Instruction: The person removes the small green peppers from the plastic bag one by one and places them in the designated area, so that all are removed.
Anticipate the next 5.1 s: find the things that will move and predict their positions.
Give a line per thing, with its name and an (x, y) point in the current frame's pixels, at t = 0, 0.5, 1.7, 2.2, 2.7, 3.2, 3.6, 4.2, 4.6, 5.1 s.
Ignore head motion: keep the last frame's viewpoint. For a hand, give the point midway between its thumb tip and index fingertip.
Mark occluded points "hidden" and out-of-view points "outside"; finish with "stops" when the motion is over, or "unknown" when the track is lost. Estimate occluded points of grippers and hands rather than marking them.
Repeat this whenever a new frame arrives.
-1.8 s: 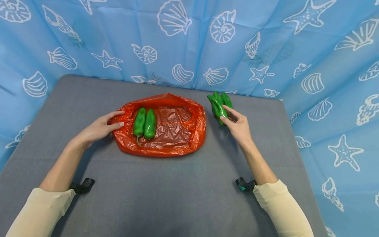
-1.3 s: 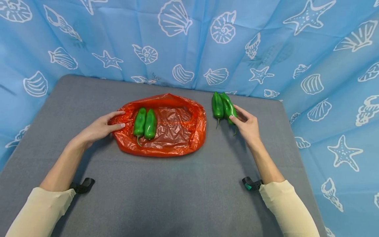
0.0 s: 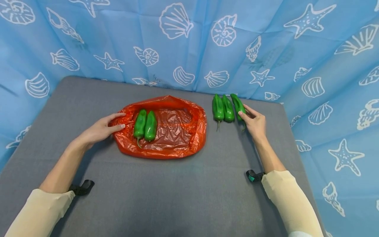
right hand: (245, 108) (243, 109) (245, 109) (249, 107) (243, 107) (230, 108) (220, 111) (204, 114) (193, 118) (180, 120)

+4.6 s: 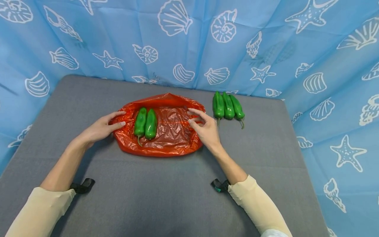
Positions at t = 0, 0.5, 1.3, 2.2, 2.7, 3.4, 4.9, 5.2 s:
green pepper: (151, 124) (151, 124) (151, 124) (150, 123) (150, 123) (151, 122) (164, 117) (169, 117)
right hand: (193, 115) (180, 118) (164, 121) (153, 125) (151, 124) (153, 122) (166, 118) (172, 118)

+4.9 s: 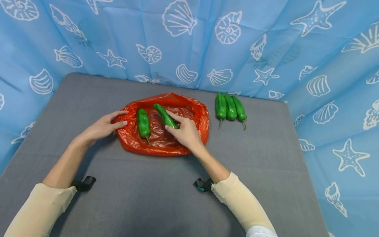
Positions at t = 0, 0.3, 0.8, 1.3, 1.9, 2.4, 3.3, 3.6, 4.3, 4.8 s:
green pepper: (166, 117) (171, 117) (184, 119) (194, 120) (204, 122) (216, 124) (231, 132) (232, 133) (229, 134) (229, 132)
right hand: (169, 118) (174, 119) (187, 121) (197, 123) (209, 125) (221, 128) (237, 132) stops

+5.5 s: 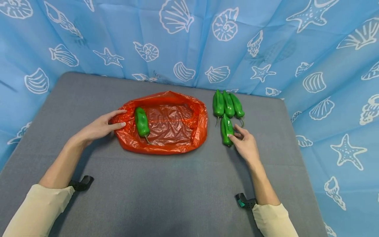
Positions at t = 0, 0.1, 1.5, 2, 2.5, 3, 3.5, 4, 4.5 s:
right hand: (236, 130) (237, 129) (208, 120) (192, 119) (178, 120) (167, 120) (160, 121) (152, 123) (145, 124)

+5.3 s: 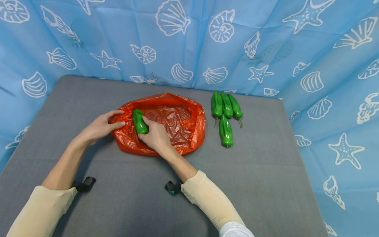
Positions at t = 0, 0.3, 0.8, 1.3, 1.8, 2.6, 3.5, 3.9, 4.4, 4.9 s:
green pepper: (140, 122) (142, 121) (144, 121) (151, 118) (158, 117) (175, 117) (194, 114) (206, 113) (218, 118) (228, 121)
right hand: (144, 125) (146, 124) (149, 123) (157, 121) (165, 120) (184, 120) (202, 120) (214, 119) (226, 122) (236, 126)

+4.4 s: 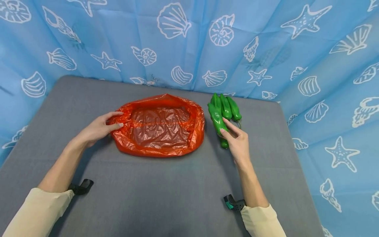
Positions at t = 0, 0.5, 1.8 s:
green pepper: (217, 120) (227, 123) (237, 132)
right hand: (226, 124) (235, 128) (244, 135)

